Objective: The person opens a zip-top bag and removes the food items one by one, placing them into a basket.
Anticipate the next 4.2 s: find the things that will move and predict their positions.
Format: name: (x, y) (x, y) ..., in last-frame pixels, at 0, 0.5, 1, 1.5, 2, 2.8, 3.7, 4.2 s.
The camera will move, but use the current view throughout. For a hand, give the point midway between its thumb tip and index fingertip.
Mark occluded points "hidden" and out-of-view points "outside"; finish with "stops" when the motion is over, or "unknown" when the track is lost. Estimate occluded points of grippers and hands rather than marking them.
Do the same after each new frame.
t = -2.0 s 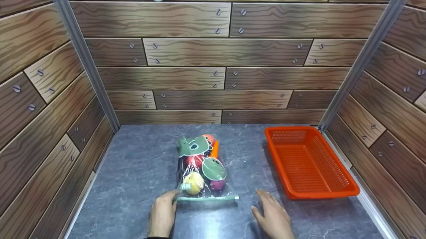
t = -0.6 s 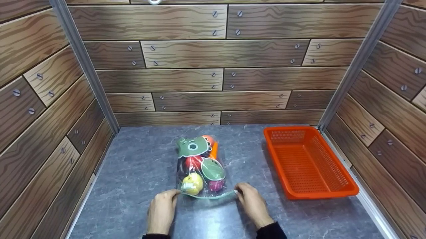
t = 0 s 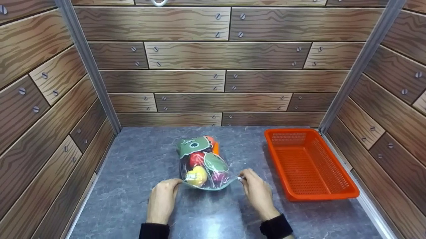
clear zip-top bag with green print: (204, 165) (205, 159) (207, 160) (211, 165) (212, 167) (218, 174) stops
purple sweet potato: (218, 176) (221, 163) (224, 157) (227, 162) (228, 164) (229, 168) stops
yellow-red peach: (196, 176) (194, 166) (194, 156) (197, 158) (198, 163) (187, 162) (188, 162) hidden
left hand: (188, 185) (183, 172) (180, 156) (181, 148) (198, 156) (238, 147) (240, 150) (235, 152)
right hand: (245, 180) (247, 167) (250, 151) (251, 145) (247, 147) (244, 148) (244, 151) (250, 151)

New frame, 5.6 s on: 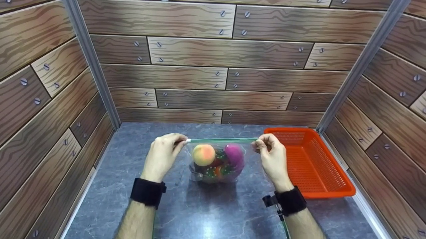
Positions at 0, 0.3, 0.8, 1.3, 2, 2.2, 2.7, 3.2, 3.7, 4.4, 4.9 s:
clear zip-top bag with green print: (217, 161) (218, 161) (220, 163) (223, 167) (225, 173) (224, 179) (222, 180) (223, 180) (227, 176) (228, 174) (217, 180)
purple sweet potato: (234, 155) (235, 155) (237, 158) (239, 160) (242, 170) (242, 186) (237, 190) (238, 191) (249, 176) (246, 170) (236, 171)
yellow-red peach: (204, 155) (205, 154) (206, 159) (210, 165) (215, 177) (213, 184) (211, 183) (213, 184) (223, 183) (225, 181) (213, 188)
left hand: (195, 144) (189, 143) (200, 152) (218, 158) (223, 150) (226, 152) (227, 153) (228, 155) (233, 160) (233, 162) (226, 161)
right hand: (262, 144) (264, 143) (262, 143) (262, 144) (267, 150) (268, 154) (240, 181) (244, 189) (255, 183) (254, 177) (243, 177)

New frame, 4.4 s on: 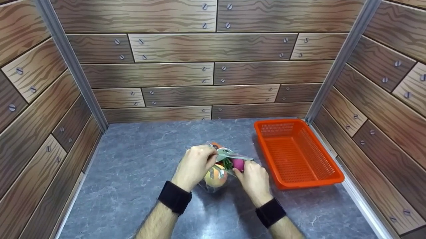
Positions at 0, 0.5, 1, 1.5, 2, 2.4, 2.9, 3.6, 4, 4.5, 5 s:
clear zip-top bag with green print: (218, 170) (208, 177) (205, 180) (205, 180) (206, 178) (204, 175) stops
purple sweet potato: (238, 165) (227, 166) (224, 167) (227, 163) (226, 159) (225, 152) (233, 144) (262, 132) (277, 133) (289, 139) (288, 147)
yellow-red peach: (216, 177) (204, 184) (203, 191) (207, 191) (207, 188) (206, 183) stops
left hand: (223, 158) (216, 157) (212, 159) (214, 157) (214, 153) (211, 148) (208, 147) stops
right hand: (245, 170) (235, 172) (230, 170) (233, 166) (234, 161) (239, 155) (253, 149) (282, 140) (298, 141) (306, 146) (303, 153)

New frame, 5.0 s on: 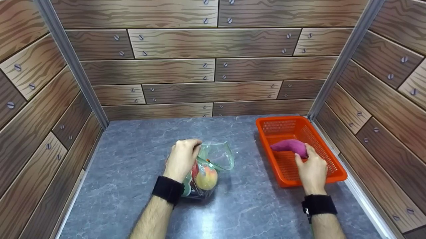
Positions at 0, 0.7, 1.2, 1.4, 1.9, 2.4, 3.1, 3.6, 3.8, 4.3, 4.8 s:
purple sweet potato: (291, 146) (292, 154) (288, 157) (285, 160) stops
left hand: (208, 147) (209, 148) (208, 148) (208, 149) (207, 150) (207, 150) (208, 151) (207, 152) (206, 153) (205, 155) (204, 157)
right hand: (305, 151) (305, 159) (302, 167) (298, 170) (294, 166) (289, 156) (266, 155) (246, 160) (240, 161) (230, 164) (222, 167)

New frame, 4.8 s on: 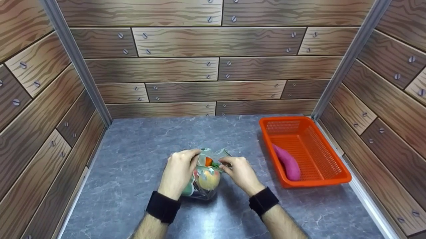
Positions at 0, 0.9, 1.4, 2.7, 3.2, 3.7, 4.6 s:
yellow-red peach: (208, 179) (208, 179) (210, 181) (212, 185) (214, 182) (218, 174) (230, 160)
left hand: (206, 156) (205, 158) (206, 161) (208, 166) (207, 166) (207, 163) (208, 159)
right hand: (225, 166) (216, 168) (217, 176) (219, 189) (220, 183) (224, 177) (236, 162)

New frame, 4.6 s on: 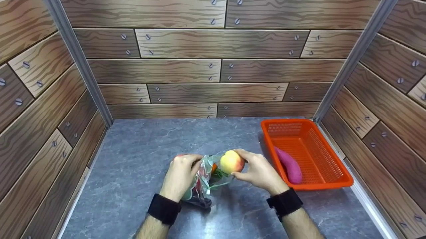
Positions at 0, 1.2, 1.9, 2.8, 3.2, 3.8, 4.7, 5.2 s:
yellow-red peach: (232, 162) (274, 150) (292, 156) (292, 165) (290, 164) (300, 170) stops
right hand: (238, 165) (279, 152) (296, 157) (295, 166) (295, 163) (285, 156) (257, 164) (243, 171)

